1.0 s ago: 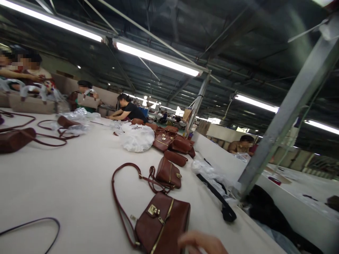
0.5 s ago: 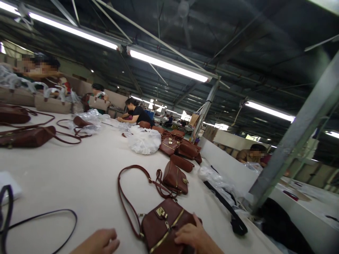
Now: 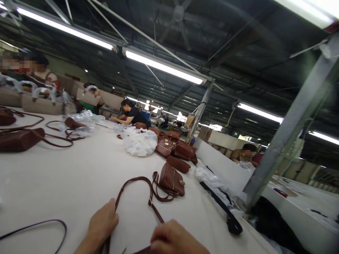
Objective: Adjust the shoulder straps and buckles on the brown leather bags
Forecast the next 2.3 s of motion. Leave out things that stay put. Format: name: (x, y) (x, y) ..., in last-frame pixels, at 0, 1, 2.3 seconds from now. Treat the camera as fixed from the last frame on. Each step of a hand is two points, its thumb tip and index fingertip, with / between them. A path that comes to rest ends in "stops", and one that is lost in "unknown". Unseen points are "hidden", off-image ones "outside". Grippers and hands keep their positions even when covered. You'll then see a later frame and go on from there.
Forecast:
brown leather shoulder bag with gold clasp: (142, 250) (145, 216) (160, 210)
left hand: (110, 214)/(115, 211) (89, 198)/(93, 199) (167, 193)/(160, 197)

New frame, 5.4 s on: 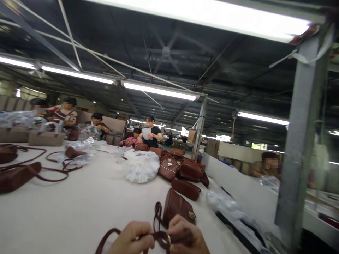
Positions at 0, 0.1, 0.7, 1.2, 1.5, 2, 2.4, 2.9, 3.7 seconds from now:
brown leather shoulder bag with gold clasp: (160, 241) outside outside outside outside outside outside (143, 238) outside
left hand: (157, 242)/(151, 253) (154, 242)/(149, 253) (161, 241)/(158, 245) outside (166, 247)/outside (160, 236)/(163, 244) (154, 213)/(153, 219) (135, 200)/(135, 204) (154, 235)/(158, 217)
right hand: outside/(169, 242) (171, 253)/(170, 239) (160, 249)/(167, 238) (181, 240)/outside (207, 227)/(201, 249) (217, 218)/(199, 224) (154, 237)/(161, 243) (177, 245)/(188, 253) (165, 225)/(159, 212)

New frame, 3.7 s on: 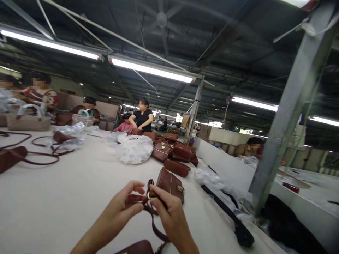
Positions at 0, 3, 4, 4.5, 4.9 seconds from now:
brown leather shoulder bag with gold clasp: (137, 248) outside (119, 250) (121, 253) (131, 246)
right hand: (152, 198)/(148, 188) (193, 183)/(191, 180) (184, 213)/(183, 214) (134, 211)/(131, 216) (139, 211)/(140, 220)

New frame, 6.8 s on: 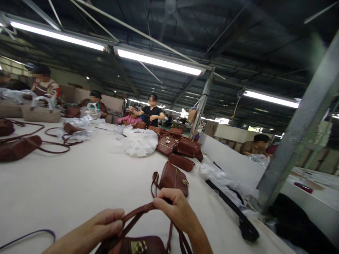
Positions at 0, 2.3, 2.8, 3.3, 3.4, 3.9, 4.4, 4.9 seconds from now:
brown leather shoulder bag with gold clasp: (140, 246) outside outside outside outside (145, 214) (144, 223) (152, 231)
left hand: (129, 219)/(126, 231) (99, 235)/(96, 244) (104, 240)/(109, 238) (129, 217)/(141, 203) (156, 231)/(168, 209) (166, 202)/(159, 206) (164, 207)/(154, 206) (164, 204)/(155, 205)
right hand: (154, 200)/(158, 210) outside outside outside/(226, 244) outside/(217, 236) (191, 210)/(181, 195) (155, 221)/(156, 202) (163, 215)/(165, 203)

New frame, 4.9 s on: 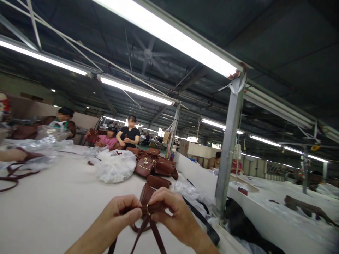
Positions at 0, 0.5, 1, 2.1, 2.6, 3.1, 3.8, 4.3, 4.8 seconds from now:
brown leather shoulder bag with gold clasp: (139, 233) outside outside (141, 224) (137, 232) (133, 240) outside (108, 201) (99, 224)
left hand: (147, 211)/(140, 216) (145, 213)/(139, 223) (157, 221)/(157, 204) (144, 210)/(148, 197) unknown
right hand: (147, 218)/(148, 209) (155, 216)/(157, 207) (149, 219)/(153, 209) (139, 201)/(140, 197) unknown

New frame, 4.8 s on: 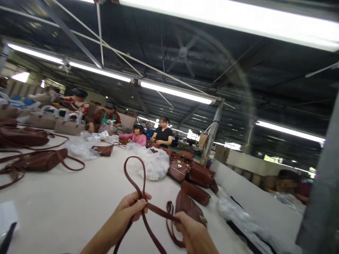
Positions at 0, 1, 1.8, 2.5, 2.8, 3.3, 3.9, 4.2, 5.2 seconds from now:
brown leather shoulder bag with gold clasp: (147, 224) outside outside outside outside outside outside outside outside
left hand: (149, 197)/(150, 198) (165, 200)/(168, 195) outside outside/(123, 242) outside/(122, 249) outside (111, 236)/(111, 241) (116, 240)/(116, 245) (99, 244)/(97, 253)
right hand: (174, 221)/(172, 228) (240, 242)/(231, 228) (166, 210)/(163, 207) outside outside outside outside outside/(141, 248) (168, 226)/(175, 237)

